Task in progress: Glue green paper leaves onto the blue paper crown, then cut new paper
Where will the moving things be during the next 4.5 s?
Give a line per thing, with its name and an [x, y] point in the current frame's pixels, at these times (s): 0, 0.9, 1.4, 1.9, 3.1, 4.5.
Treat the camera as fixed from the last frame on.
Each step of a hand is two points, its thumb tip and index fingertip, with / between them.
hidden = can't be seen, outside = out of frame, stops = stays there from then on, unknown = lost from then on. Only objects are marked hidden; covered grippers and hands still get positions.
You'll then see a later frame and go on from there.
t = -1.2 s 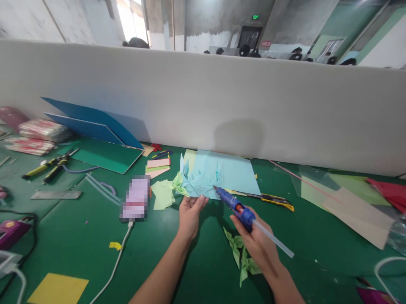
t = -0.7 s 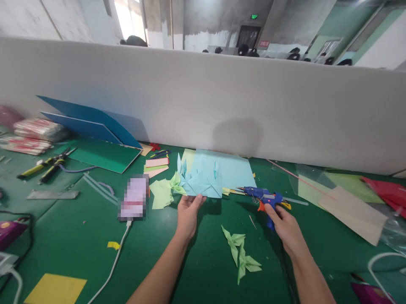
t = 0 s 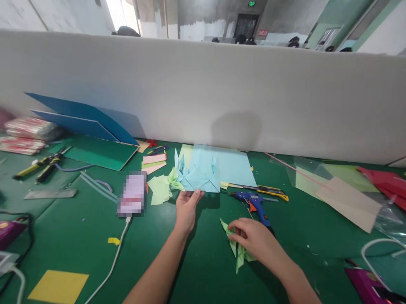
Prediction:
green folded paper leaf: [230, 235] [220, 218] [215, 218] [214, 221] [195, 185] [195, 187]
right hand: [231, 234]/[230, 235] [232, 220]/[216, 221] [222, 221]/[214, 215] [221, 224]/[212, 221] [201, 188]/[196, 183] [201, 186]/[196, 186]

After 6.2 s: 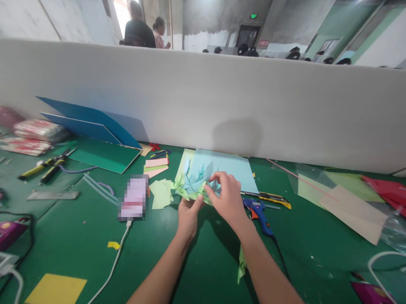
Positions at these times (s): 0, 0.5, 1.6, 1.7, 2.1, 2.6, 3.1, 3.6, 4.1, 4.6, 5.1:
blue hot glue gun: [256, 208] [256, 208] [256, 208] [256, 208] [256, 208] [256, 207] [264, 203] [232, 203] [237, 203] [230, 202] [235, 200]
green folded paper leaf: [205, 194] [204, 193] [196, 188] [196, 188] [225, 192] [226, 192] [226, 193] [226, 191] hidden hidden hidden
left hand: [203, 195]/[197, 188] [203, 195]/[198, 187] [220, 209]/[212, 200] [219, 207]/[211, 203] [203, 194]/[202, 191] [205, 195]/[201, 195] [205, 194]/[199, 194] [205, 195]/[199, 187] stops
right hand: [207, 186]/[210, 182] [205, 188]/[209, 182] [208, 180]/[210, 180] [206, 180]/[207, 181] [237, 190]/[242, 185] [259, 219]/[259, 216] [252, 214]/[250, 224] [227, 212]/[227, 217] [231, 211]/[233, 222] [226, 210]/[223, 209] [230, 207]/[230, 218]

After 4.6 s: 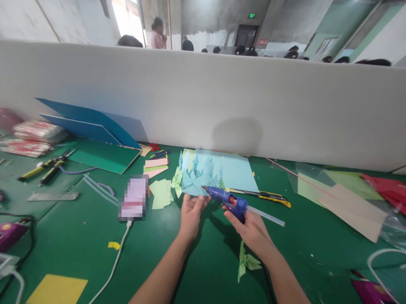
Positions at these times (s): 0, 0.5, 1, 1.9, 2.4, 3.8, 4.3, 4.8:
blue hot glue gun: [230, 201] [234, 200] [238, 205] [308, 197] [288, 187] [288, 192] stops
green folded paper leaf: [246, 261] [246, 261] [246, 261] [246, 261] [246, 261] [219, 203] [210, 191] [203, 191]
left hand: [204, 195]/[200, 189] [204, 194]/[199, 188] [203, 194]/[197, 187] [203, 194]/[197, 191] [203, 194]/[197, 192] [206, 196]/[196, 200] [206, 199]/[198, 195] [205, 197]/[197, 200]
right hand: [226, 210]/[223, 209] [229, 206]/[230, 217] [233, 212]/[229, 212] [294, 197]/[295, 207] [286, 189]/[290, 198] [221, 203]/[217, 202] [210, 191]/[213, 196] [203, 192]/[207, 200]

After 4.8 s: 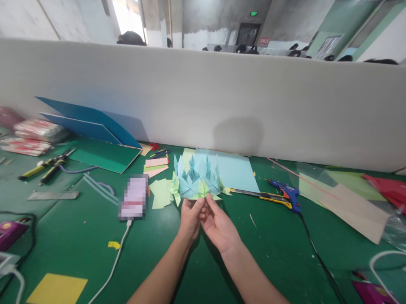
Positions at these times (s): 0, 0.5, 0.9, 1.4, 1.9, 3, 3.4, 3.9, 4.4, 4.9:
green folded paper leaf: [225, 190] [226, 192] [226, 191] [226, 192] [225, 193] [208, 190] stops
green folded paper leaf: [204, 191] [203, 192] [203, 193] [202, 192] [202, 191] [186, 190] stops
left hand: [205, 197]/[197, 200] [205, 196]/[200, 204] [206, 197]/[205, 209] [206, 196]/[203, 209] [204, 196]/[200, 206] [185, 186]/[185, 180] [185, 186]/[186, 184] [187, 186]/[187, 187] [185, 187]/[186, 184] [185, 188]/[187, 183]
right hand: [204, 191]/[207, 200] [201, 193]/[204, 202] [201, 193]/[205, 202] [204, 196]/[204, 205] [200, 192]/[202, 198] [210, 186]/[211, 185] [210, 189]/[210, 186] stops

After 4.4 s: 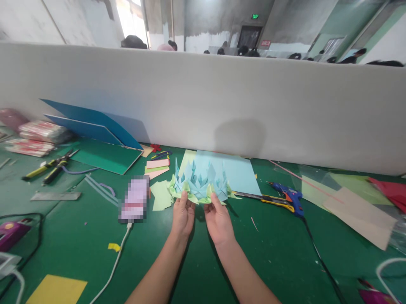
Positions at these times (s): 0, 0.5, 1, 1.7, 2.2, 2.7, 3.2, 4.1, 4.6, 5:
left hand: [185, 189]/[187, 186] [186, 190]/[187, 185] [186, 190]/[187, 186] [187, 189]/[187, 185] [188, 189]/[188, 186] [189, 190]/[189, 190] [190, 189]/[188, 191] stops
right hand: [212, 192]/[212, 188] [213, 192]/[213, 187] [213, 192]/[213, 188] [214, 192]/[213, 188] [208, 195]/[213, 184] [209, 194]/[214, 184] [210, 195]/[214, 183] [213, 194]/[218, 185] [214, 193]/[220, 185] [213, 194]/[218, 181]

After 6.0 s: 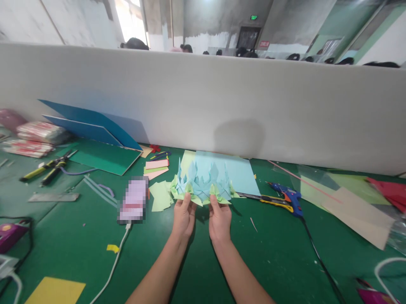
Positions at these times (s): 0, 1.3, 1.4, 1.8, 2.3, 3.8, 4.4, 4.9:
green folded paper leaf: [214, 193] [217, 194] [217, 194] [218, 193] [219, 192] [212, 197] [216, 203] [218, 204]
left hand: [191, 190]/[189, 195] [194, 193]/[190, 198] [193, 194]/[190, 198] [194, 193]/[191, 197] [194, 193]/[192, 198] [185, 189]/[185, 185] [187, 189]/[188, 183] [190, 191]/[190, 184]
right hand: [213, 194]/[217, 184] [213, 193]/[213, 187] [213, 193]/[213, 188] [213, 191]/[212, 189] [215, 190]/[211, 189] [240, 194]/[216, 188] [231, 195]/[223, 194] [230, 196]/[227, 192]

